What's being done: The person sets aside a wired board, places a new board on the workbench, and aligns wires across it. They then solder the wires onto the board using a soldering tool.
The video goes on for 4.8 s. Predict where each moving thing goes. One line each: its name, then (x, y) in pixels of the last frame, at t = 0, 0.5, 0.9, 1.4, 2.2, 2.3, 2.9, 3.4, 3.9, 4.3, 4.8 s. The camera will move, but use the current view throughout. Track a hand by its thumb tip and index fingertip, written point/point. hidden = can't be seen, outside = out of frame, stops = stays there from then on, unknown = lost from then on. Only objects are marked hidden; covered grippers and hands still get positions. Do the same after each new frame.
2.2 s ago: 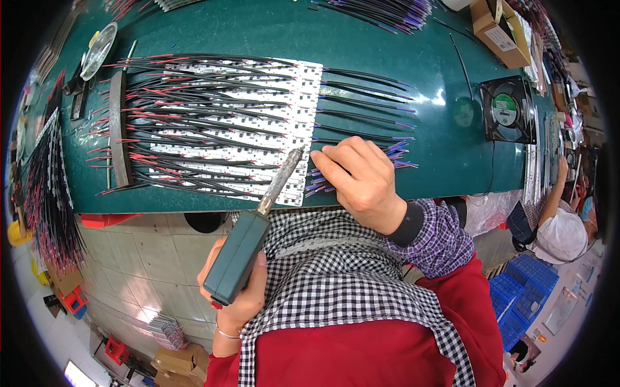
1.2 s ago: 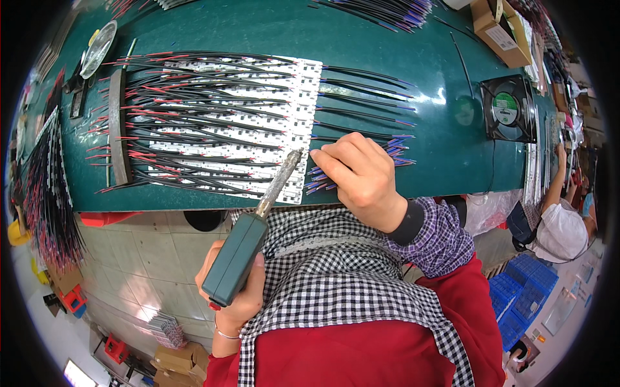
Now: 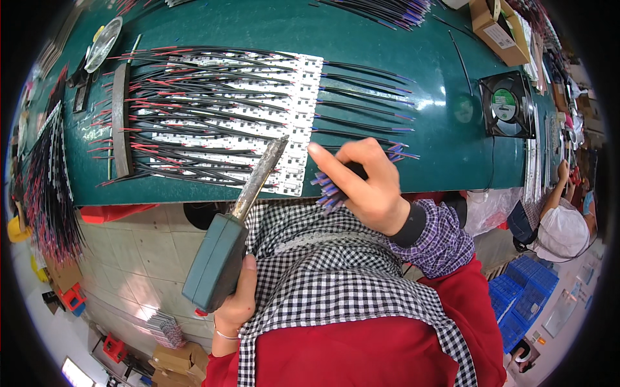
green soldering gun: (225, 237) (239, 238) (251, 236) (253, 237) (258, 237) (258, 237) (225, 244) (246, 245) (253, 244) (247, 249) (252, 247)
left hand: (249, 265)/(232, 240) (253, 258)/(235, 234) (258, 258)/(251, 248) (259, 259)/(254, 251) (259, 264)/(254, 256) (258, 264)/(253, 256) (249, 272)/(230, 248) (256, 268)/(246, 256) (258, 267)/(253, 258) stops
right hand: (335, 181)/(316, 149) (331, 178)/(320, 157) (324, 176)/(318, 160) (325, 177)/(320, 163) (325, 179)/(321, 166) (324, 179)/(322, 168) (329, 180)/(310, 154) (327, 188)/(315, 169) stops

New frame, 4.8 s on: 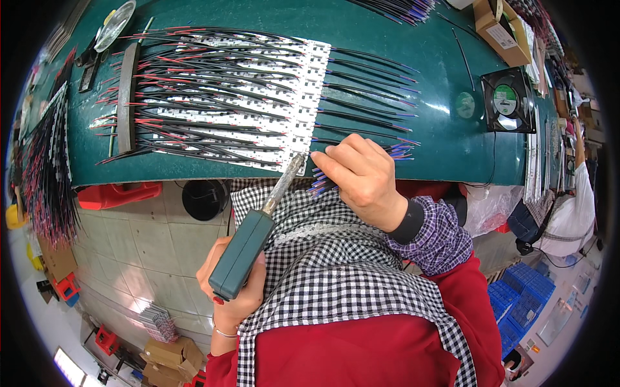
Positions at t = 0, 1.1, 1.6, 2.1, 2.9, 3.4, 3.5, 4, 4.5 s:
green soldering gun: (252, 232) (224, 243) (246, 240) (258, 231) (217, 195) (249, 241) (252, 244) (265, 242) (212, 248)
handful of black wires with purple tips: (359, 168) (353, 175) (356, 180) (371, 181) (340, 168) (373, 175) (365, 177) (365, 182) (362, 182)
left hand: (256, 257)/(252, 248) (250, 266)/(227, 243) (257, 261)/(249, 250) (262, 253)/(253, 240) (270, 183)/(260, 164) (260, 261)/(245, 242) (261, 262)/(248, 245) (270, 261)/(264, 254) (242, 264)/(219, 245)
right hand: (329, 172)/(322, 155) (328, 171)/(309, 141) (330, 183)/(319, 165) (338, 179)/(331, 165) (305, 181)/(310, 173) (341, 182)/(335, 168) (341, 183)/(329, 165) stops

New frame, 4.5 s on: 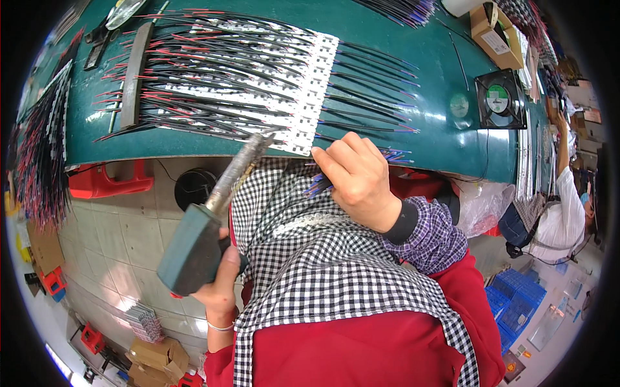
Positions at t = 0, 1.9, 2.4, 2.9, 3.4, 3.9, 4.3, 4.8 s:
green soldering gun: (199, 227) (112, 123) stops
handful of black wires with purple tips: (354, 171) (385, 156) (409, 66) (375, 62) stops
thin white stick: (126, 66) (139, 57) (45, 79) (263, 198) (270, 193) (279, 164) (284, 125) (297, 87)
left hand: (229, 250)/(207, 228) (131, 73)/(122, 75) (32, 129)/(32, 130) (244, 254)/(243, 249) (247, 248)/(249, 248) (259, 214)/(262, 217) (265, 177)/(269, 181) (280, 123)/(281, 126)
right hand: (332, 174)/(320, 153) (378, 168)/(356, 147) (415, 72)/(393, 40) (353, 44)/(339, 32) (354, 46)/(341, 33) (351, 49)/(340, 35) (352, 49)/(340, 36) (351, 53)/(338, 41)

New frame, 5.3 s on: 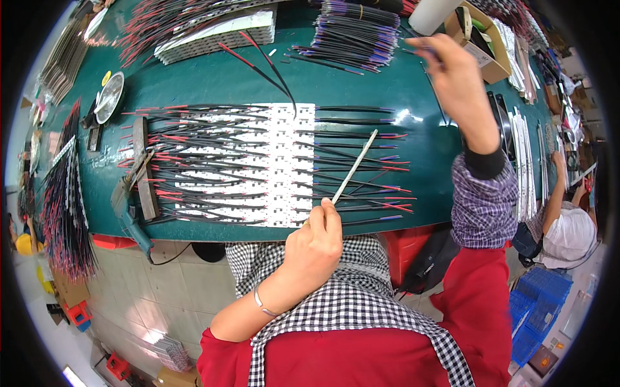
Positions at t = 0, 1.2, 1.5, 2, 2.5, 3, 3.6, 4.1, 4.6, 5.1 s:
handful of black wires with purple tips: (431, 60) (333, 152) (347, 66) (328, 74) (322, 78) (351, 54) (389, 62) (407, 50) (328, 94) (340, 123)
thin white stick: (353, 169) (359, 182) (376, 201) (229, 238) (188, 158) (195, 174) stops
left hand: (324, 226)/(325, 198) (322, 236)/(332, 205) (332, 244)/(344, 215) (217, 252)/(225, 240) (207, 189)/(196, 173) (358, 166)/(333, 122) (365, 168)/(338, 124) (367, 168)/(346, 125) (127, 233)/(114, 228) (139, 230)/(129, 231)
right hand: (425, 55)/(412, 44) (322, 137)/(314, 107) (330, 68)/(330, 63) (310, 75)/(317, 61) (306, 79)/(312, 62) (341, 54)/(343, 44) (375, 45)/(378, 50) (350, 65)/(343, 51) (301, 97)/(298, 87) (327, 129)/(304, 110)

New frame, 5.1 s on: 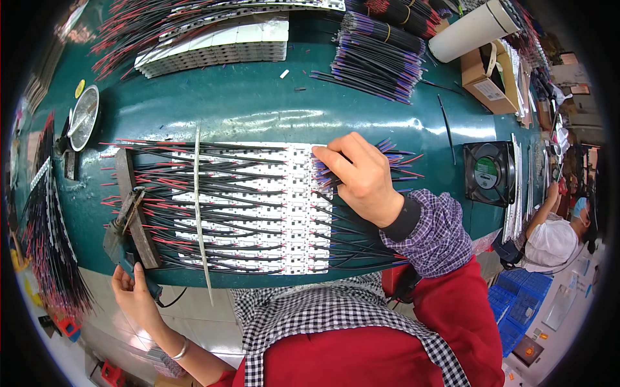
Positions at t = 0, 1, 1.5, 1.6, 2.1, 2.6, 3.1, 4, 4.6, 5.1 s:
green soldering gun: (118, 244) (250, 227) (259, 217) (259, 217) (247, 219) (257, 218) (267, 219) (240, 226) (252, 230) (260, 230)
left hand: (134, 264)/(122, 264) (266, 264)/(251, 245) (270, 250)/(260, 240) (270, 251)/(260, 240) (262, 251)/(250, 239) (268, 253)/(258, 240) (273, 255)/(265, 245) (263, 269)/(236, 240) (265, 261)/(250, 248) (269, 264)/(259, 252)
right hand: (339, 166)/(319, 149) (328, 172)/(325, 159) unknown

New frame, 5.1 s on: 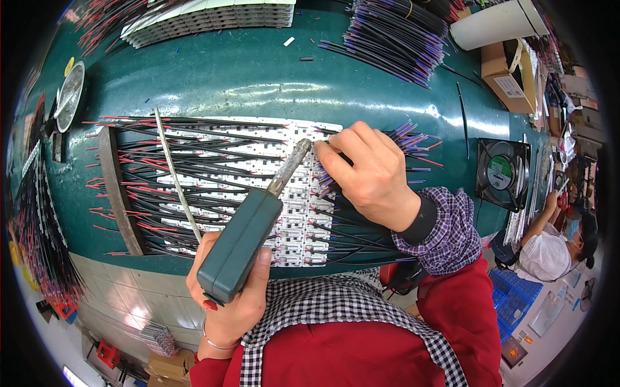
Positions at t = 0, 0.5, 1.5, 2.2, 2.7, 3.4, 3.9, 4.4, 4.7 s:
green soldering gun: (252, 221) (254, 223) (236, 232) (260, 226) (210, 249) (235, 240) (248, 239) (255, 237) (257, 236)
left hand: (262, 255)/(251, 241) (263, 258)/(254, 245) (252, 261)/(239, 245) (264, 260)/(255, 248) (242, 275)/(218, 254) (257, 270)/(236, 251) (262, 267)/(250, 253) (264, 267)/(256, 258) (265, 267)/(257, 257)

